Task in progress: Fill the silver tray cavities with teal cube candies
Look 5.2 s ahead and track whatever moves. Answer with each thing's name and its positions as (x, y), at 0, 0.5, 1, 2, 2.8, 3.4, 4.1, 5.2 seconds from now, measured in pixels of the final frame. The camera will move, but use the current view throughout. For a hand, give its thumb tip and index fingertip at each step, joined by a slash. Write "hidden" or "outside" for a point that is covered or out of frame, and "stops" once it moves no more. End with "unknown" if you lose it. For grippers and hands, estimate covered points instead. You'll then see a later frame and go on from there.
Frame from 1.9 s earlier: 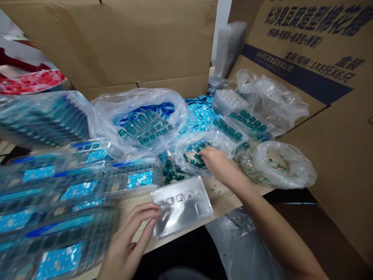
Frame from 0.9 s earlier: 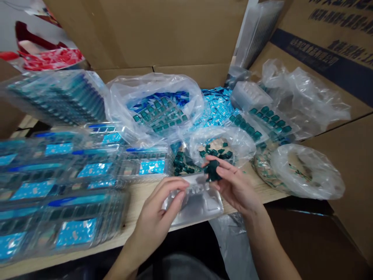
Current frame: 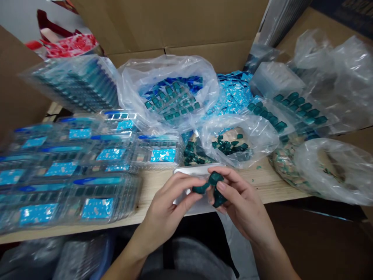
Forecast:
handful of teal cube candies: (217, 189) (213, 199) (225, 186) (211, 194) (214, 198) (226, 186) (221, 192) (224, 193)
teal cube candy: (200, 188) (183, 193) (173, 182) hidden hidden hidden hidden (182, 184)
teal cube candy: hidden hidden hidden (202, 190) (195, 190) (190, 182) hidden hidden
left hand: (198, 192)/(205, 182) (179, 192)/(183, 189) (172, 184)/(174, 179) (177, 187)/(185, 184) (191, 195)/(194, 188) (192, 185)/(194, 178) (203, 195)/(210, 185) (222, 198)/(227, 185)
right hand: (215, 181)/(208, 172) (211, 193)/(205, 179) (230, 176)/(220, 176) (203, 194)/(199, 184) (200, 196)/(199, 184) (220, 185)/(219, 171) (209, 191)/(210, 189) (241, 178)/(218, 167)

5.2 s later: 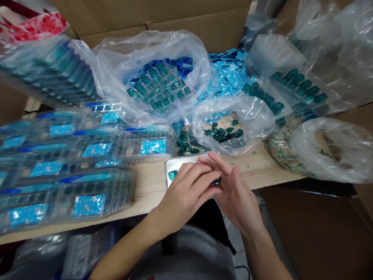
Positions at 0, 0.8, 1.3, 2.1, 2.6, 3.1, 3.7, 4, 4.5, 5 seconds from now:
handful of teal cube candies: hidden hidden (213, 128) (225, 127) (229, 166) (237, 181) (243, 198) (257, 181) (255, 176) (239, 137)
teal cube candy: hidden hidden hidden hidden (222, 161) (220, 177) (217, 189) (211, 170) (217, 168) (216, 167)
left hand: (215, 186)/(220, 173) (209, 174)/(208, 165) (215, 171)/(202, 168) (209, 171)/(209, 165) (212, 170)/(216, 159) (215, 179)/(225, 169) (223, 195)/(212, 185) (208, 170)/(215, 168) (220, 171)/(216, 167) (200, 183)/(204, 172)
right hand: (233, 164)/(210, 155) (213, 135)/(210, 130) (208, 130)/(207, 124) (218, 112)/(219, 121) (224, 162)/(216, 156) (218, 179)/(221, 173) (221, 191)/(221, 202) (239, 173)/(238, 170) (244, 166)/(239, 162) (229, 131)/(223, 124)

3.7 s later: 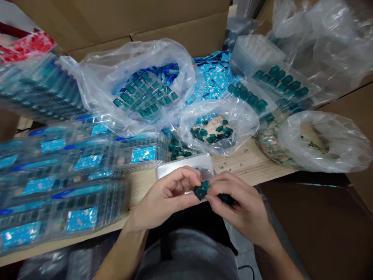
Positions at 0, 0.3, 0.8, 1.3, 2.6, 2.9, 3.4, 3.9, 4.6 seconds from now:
clear plastic blister tray: (186, 180) (186, 180) (186, 180) (186, 180) (186, 180) (186, 182) (196, 197) (297, 81) (285, 81)
handful of teal cube candies: (226, 198) (244, 179) (244, 175) (224, 137) hidden hidden hidden hidden hidden
teal cube candy: (163, 180) (163, 180) (163, 180) (163, 180) (163, 180) (163, 180) (171, 184) (278, 65) (269, 68)
teal cube candy: hidden hidden hidden hidden (174, 177) (174, 177) (184, 184) (287, 70) (277, 72)
teal cube candy: hidden hidden hidden (185, 174) (185, 174) (185, 174) (197, 185) (298, 75) (286, 77)
teal cube candy: (195, 171) (195, 171) (195, 171) (195, 171) (195, 171) (195, 171) (212, 186) (311, 78) (295, 81)
teal cube candy: (202, 191) (200, 172) (208, 169) (206, 168) (206, 168) (206, 168) (228, 187) (325, 81) (305, 87)
left hand: (205, 196)/(198, 188) (197, 172)/(204, 170) (211, 172)/(207, 168) (189, 186)/(193, 175) (178, 197)/(182, 204) (186, 201)/(186, 209) (173, 227)/(183, 235) (151, 207)/(161, 204) (152, 202)/(159, 202)
right hand: (206, 193)/(205, 204) (227, 172)/(225, 170) (232, 165)/(229, 162) (215, 131)/(208, 126) (223, 189)/(218, 182) (216, 201)/(216, 176) (235, 192)/(227, 168) (318, 86)/(322, 72) unknown

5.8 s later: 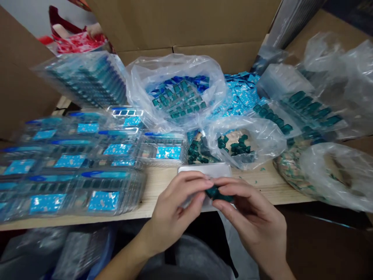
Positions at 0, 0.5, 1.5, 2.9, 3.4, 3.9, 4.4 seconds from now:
teal cube candy: (212, 191) (182, 181) hidden (184, 182) stops
teal cube candy: (225, 197) (232, 186) (207, 196) (194, 181) stops
teal cube candy: hidden hidden hidden hidden hidden (234, 158) (235, 176)
left hand: (202, 194)/(214, 183) (181, 182)/(187, 175) (194, 201)/(200, 189) (170, 185)/(177, 182) (168, 187)/(176, 184) (198, 180)/(206, 175) (214, 183)/(223, 175)
right hand: (213, 202)/(217, 193) (225, 188)/(226, 177) (210, 197)/(207, 188) (210, 163)/(204, 161) (219, 141)/(219, 138) (224, 158)/(226, 150) (228, 182)/(230, 157)

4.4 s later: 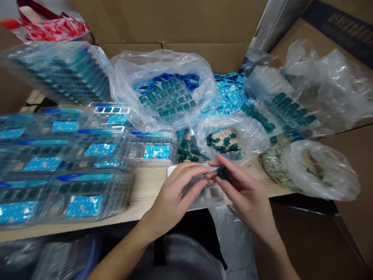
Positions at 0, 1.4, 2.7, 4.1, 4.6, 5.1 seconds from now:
teal cube candy: (222, 173) (210, 190) (196, 178) hidden (214, 179) (201, 175)
left hand: (202, 181)/(211, 172) (198, 195)/(204, 195) (163, 189)/(170, 187) (179, 180)/(187, 177) (181, 168)/(185, 182) (182, 173)/(193, 174)
right hand: (216, 179)/(218, 155) (208, 199)/(214, 178) (197, 180)/(195, 176) unknown

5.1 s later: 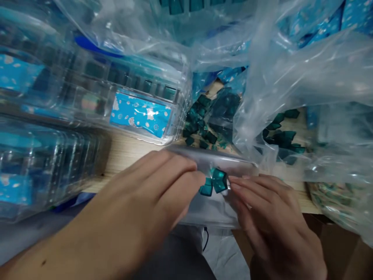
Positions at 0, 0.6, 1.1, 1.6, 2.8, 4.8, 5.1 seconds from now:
teal cube candy: (219, 180) outside stops
left hand: (188, 187)/(210, 189) (172, 195)/(196, 193) (165, 195)/(188, 191) (161, 190)/(183, 182) (172, 239)/(189, 233) (196, 250)/(209, 244) (187, 254)/(202, 240)
right hand: (236, 202)/(226, 190) (254, 214)/(228, 195) (276, 173)/(266, 153) (266, 117)/(261, 120) (242, 202)/(235, 190) (284, 137)/(264, 132) (277, 122)/(258, 123)

